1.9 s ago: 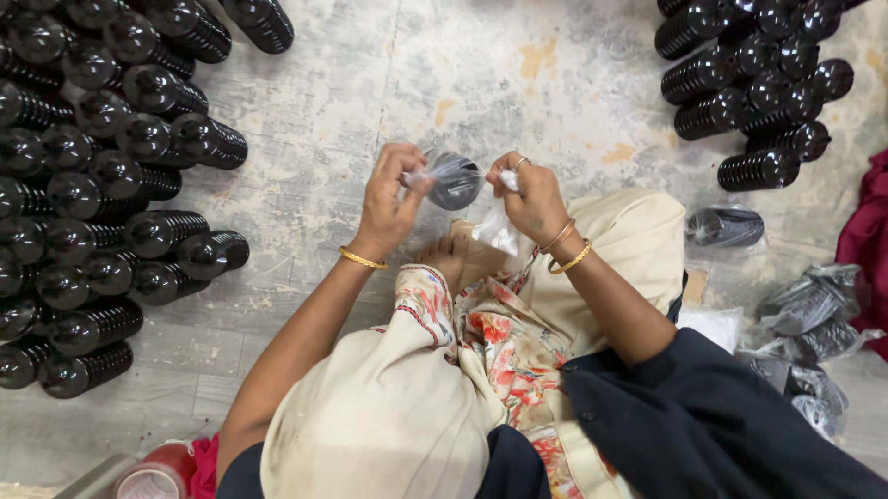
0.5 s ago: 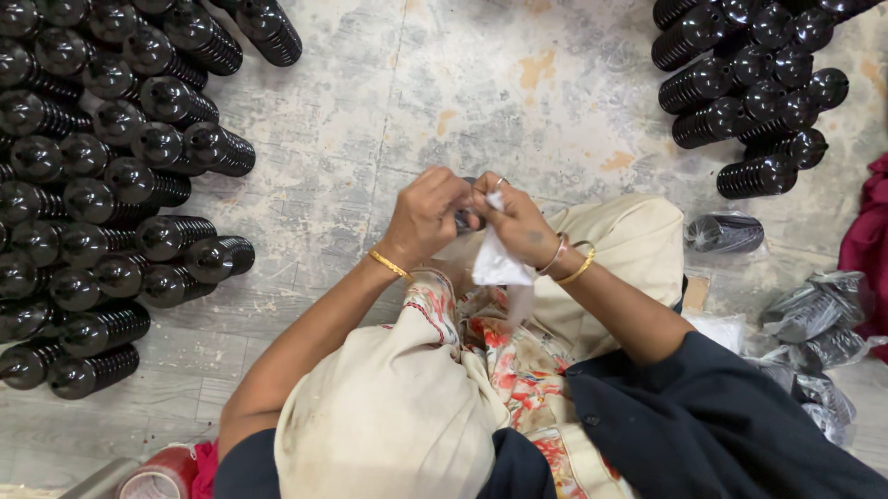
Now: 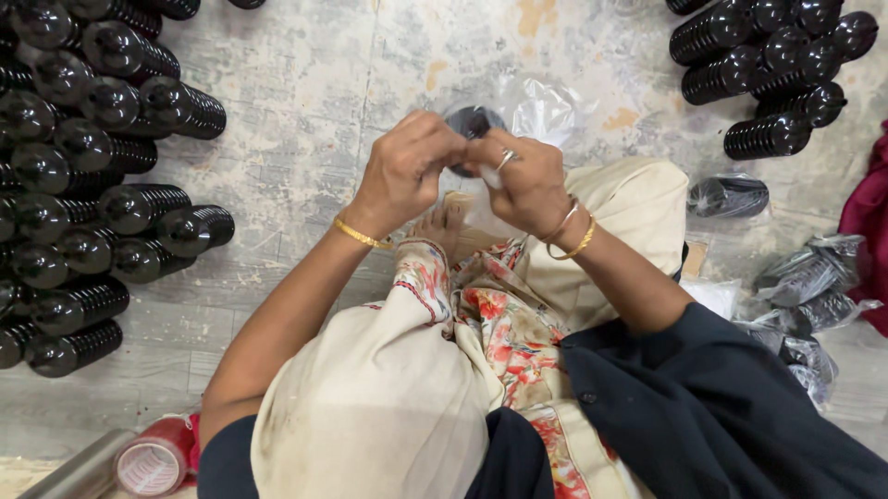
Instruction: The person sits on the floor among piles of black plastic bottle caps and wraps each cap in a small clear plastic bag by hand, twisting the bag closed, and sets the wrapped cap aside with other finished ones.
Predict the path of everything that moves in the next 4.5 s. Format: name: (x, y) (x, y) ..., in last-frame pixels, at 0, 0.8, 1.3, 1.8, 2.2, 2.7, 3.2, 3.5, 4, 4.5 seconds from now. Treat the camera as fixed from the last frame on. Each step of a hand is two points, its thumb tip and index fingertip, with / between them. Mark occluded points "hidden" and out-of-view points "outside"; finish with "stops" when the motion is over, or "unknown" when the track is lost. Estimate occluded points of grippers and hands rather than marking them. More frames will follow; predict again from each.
black ribbed bottle in clear bag: (473, 136) (466, 155) (473, 151) (452, 156) (441, 163) (437, 181) (435, 195) (435, 178) (441, 212) (436, 194)
bunch of clear plastic bags: (531, 118) (502, 206) (557, 167) (540, 166) (478, 215) (471, 210) (481, 206) (486, 177) (490, 203) (458, 219)
left hand: (438, 157)/(461, 144) (455, 180)/(466, 157) (447, 188)/(461, 158) (452, 202)/(454, 189) (452, 194)/(459, 184) (433, 163)/(432, 158) (431, 185)/(442, 170) (430, 179)/(434, 169) (429, 188)/(437, 175) (426, 186)/(433, 178)
right hand: (479, 167)/(475, 158) (486, 161)/(485, 127) (503, 156)/(498, 148) (474, 161)/(471, 155) (468, 172)/(467, 166) (443, 164)/(447, 160) (445, 181)/(446, 154) (444, 177)/(449, 157) (448, 181)/(446, 162) (446, 183)/(451, 156)

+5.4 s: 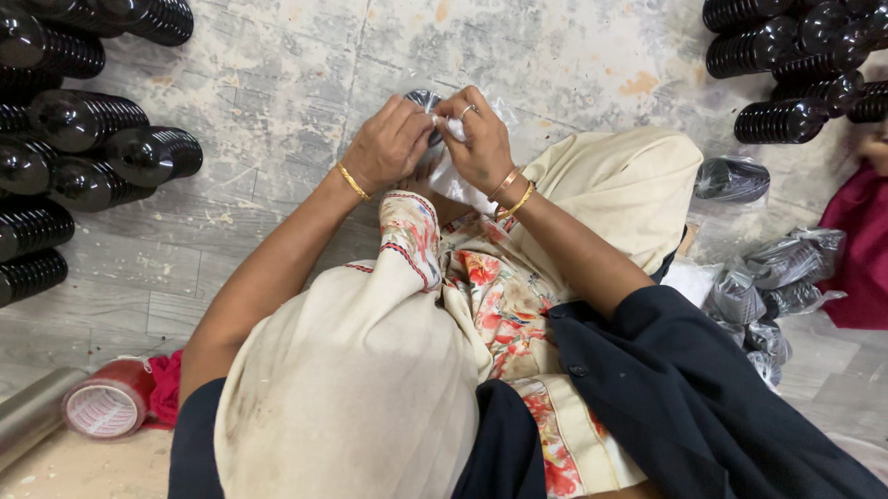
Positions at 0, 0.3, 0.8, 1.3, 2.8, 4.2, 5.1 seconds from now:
bunch of clear plastic bags: (458, 169) (467, 170) (459, 164) (461, 161) (467, 132) hidden (511, 102)
left hand: (426, 131)/(430, 118) (420, 130)/(421, 112) (418, 120)/(415, 109) (417, 113)/(419, 110) (420, 124)/(420, 115) (369, 109)/(363, 98) (331, 58)/(323, 50)
right hand: (439, 122)/(439, 110) (434, 118)/(428, 108) (433, 125)/(433, 112) (431, 129)/(434, 115) (433, 128)/(436, 112) outside (539, 83)/(535, 72)

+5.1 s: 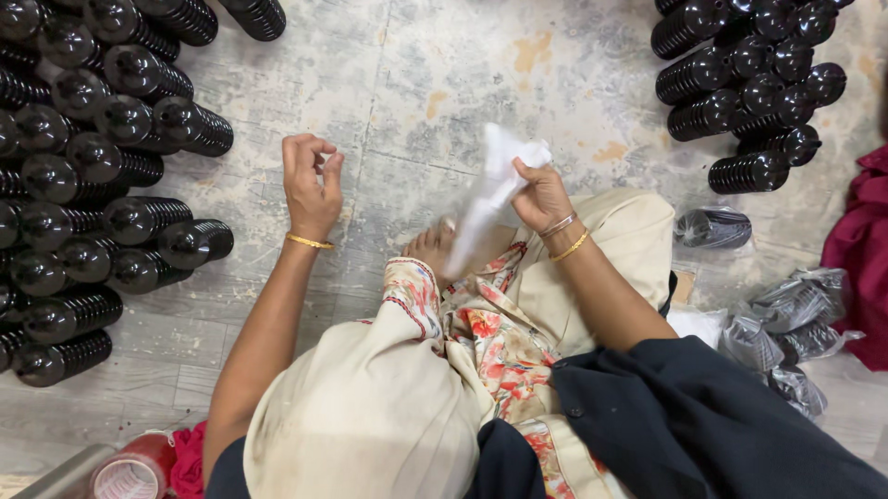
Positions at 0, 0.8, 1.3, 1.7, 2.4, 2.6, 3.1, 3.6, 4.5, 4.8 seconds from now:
black ribbed plastic bottle: (255, 14) (255, 14) (255, 14) (310, 71) (406, 170) (406, 170) (406, 170) (408, 186) (418, 239) (366, 220)
bunch of clear plastic bags: (497, 177) (531, 205) (504, 206) (493, 209) (464, 203) (464, 213) (476, 220) (489, 221) (509, 168) (491, 197)
clear plastic bag: hidden hidden hidden hidden hidden hidden (429, 211) (411, 184) (437, 224) (369, 221)
right hand: (520, 160)/(516, 152) (512, 182)/(518, 185) (497, 192)/(497, 181) (488, 189)/(500, 178) (466, 170)/(464, 173) (471, 167)/(457, 177) (469, 187)/(479, 184) (439, 178)/(440, 169) (475, 199)/(481, 189) (466, 201)/(462, 178)

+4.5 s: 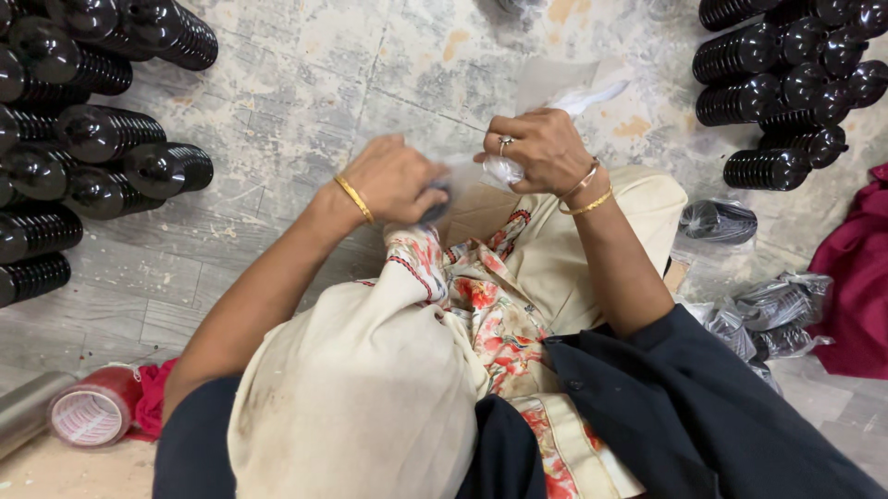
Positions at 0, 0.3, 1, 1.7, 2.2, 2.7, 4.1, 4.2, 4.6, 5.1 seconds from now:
black ribbed plastic bottle: (427, 198) (370, 170) (419, 148) (444, 134) (458, 144) (436, 185) (460, 124) (467, 121) (467, 122) (484, 107)
bunch of clear plastic bags: (534, 132) (510, 161) (500, 150) (501, 165) (501, 186) (472, 196) (480, 187) (477, 186) (479, 192) (504, 147)
clear plastic bag: (447, 183) (371, 170) (423, 145) (443, 132) (457, 143) (433, 184) (455, 126) (462, 123) (462, 124) (480, 108)
left hand: (439, 198)/(439, 179) (419, 206)/(426, 204) (391, 164)/(394, 151) (404, 157)/(420, 135) (453, 189)/(461, 185) (436, 152)/(452, 142) (452, 156)/(457, 140) (457, 151)/(458, 138) (453, 148)/(455, 138) (410, 140)/(424, 120)
right hand: (492, 161)/(500, 151) (482, 163)/(482, 136) (493, 170)/(473, 150) (493, 124)/(485, 117) (474, 153)/(470, 147) (463, 163)/(461, 162) (467, 152)/(480, 125) (467, 151)/(487, 125) (461, 159)/(477, 127) (544, 105)/(544, 99)

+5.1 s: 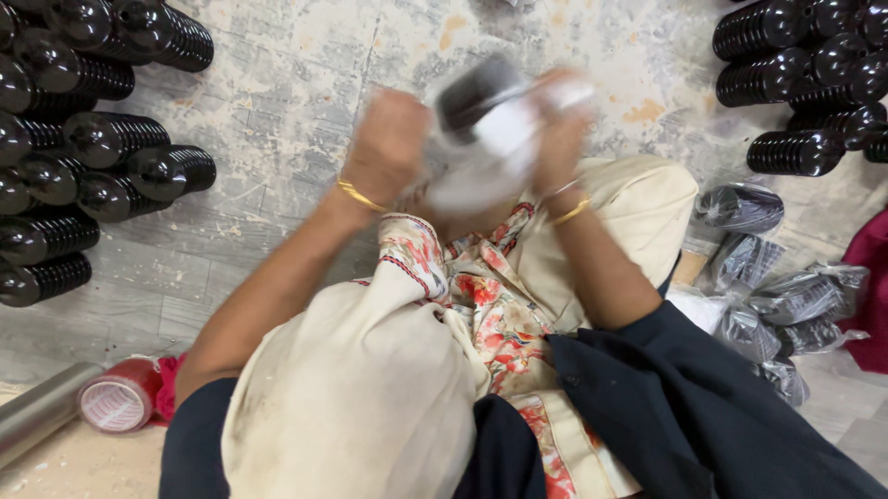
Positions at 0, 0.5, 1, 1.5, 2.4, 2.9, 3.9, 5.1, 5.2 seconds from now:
black ribbed plastic bottle: (477, 97) (474, 113) (473, 109) (457, 108) (457, 114) (438, 127) (431, 134) stops
bunch of clear plastic bags: (506, 136) (506, 133) (489, 154) (487, 160) (477, 149) (471, 157) (470, 167) (476, 182) (468, 183)
clear plastic bag: (477, 97) (479, 107) (474, 108) (460, 107) (458, 114) (441, 127) (433, 134) stops
left hand: (405, 133)/(417, 113) (449, 122)/(451, 97) (464, 116)/(461, 105) (456, 138)/(468, 117) (436, 119)/(442, 114) (425, 139)/(426, 135) (402, 163)/(418, 153) (442, 182)/(451, 171) (440, 159)/(447, 153)
right hand: (547, 90)/(547, 84) (524, 84)/(530, 83) (493, 107)/(500, 100) (485, 117)/(488, 110) (484, 106)/(487, 102) (470, 110)/(478, 106) (457, 150)/(439, 123) (462, 147)/(456, 139) (461, 150)/(455, 139)

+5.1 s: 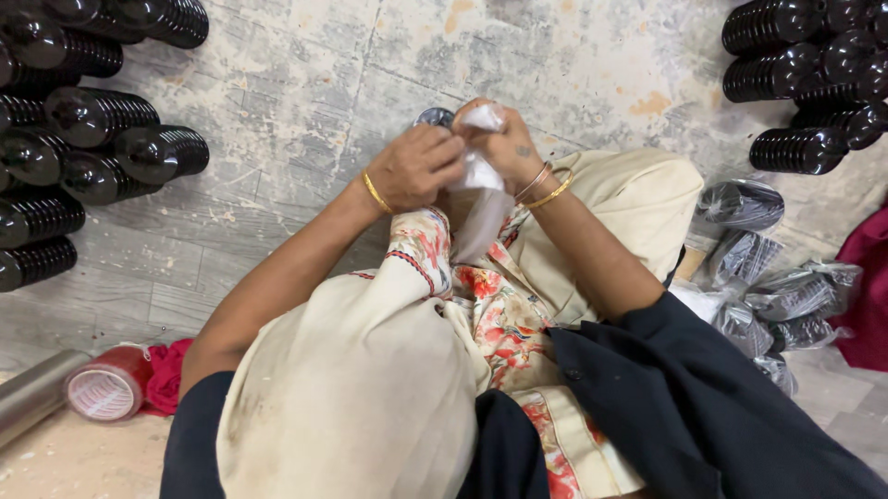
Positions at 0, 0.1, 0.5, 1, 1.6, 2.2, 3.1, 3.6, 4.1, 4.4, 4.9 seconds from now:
black ribbed plastic bottle: (437, 125) (439, 125) (437, 124) (443, 186) (454, 107) (437, 133) (452, 125) hidden hidden hidden hidden
black ribbed plastic bottle: (161, 17) (161, 17) (161, 17) (161, 17) (161, 17) (161, 17) (161, 17) (161, 17) (210, 24) (388, 77) (386, 75)
bunch of clear plastic bags: (479, 173) (471, 173) (462, 169) (495, 175) (472, 173) (468, 181) (477, 161) (619, 39) (527, 73) (500, 107) (475, 150)
clear plastic bag: (437, 122) (439, 122) (439, 122) (443, 179) (454, 109) (439, 132) (456, 128) hidden hidden hidden hidden
left hand: (444, 171)/(454, 161) (443, 148)/(451, 142) (446, 129)/(441, 122) (440, 146)/(446, 145) (440, 149)/(441, 147) (439, 163)/(442, 156) (434, 146)/(445, 137) (269, 26)/(230, 3) (230, 37)/outside (408, 99)/(393, 52) (465, 113)/(451, 99)
right hand: (465, 136)/(459, 128) (465, 139)/(458, 128) (454, 129)/(457, 127) (471, 149)/(467, 105) (456, 151)/(479, 121) (464, 165)/(456, 140) (484, 136)/(486, 119) outside (545, 56)/(555, 34) (506, 85)/(518, 66) (484, 103)/(487, 92)

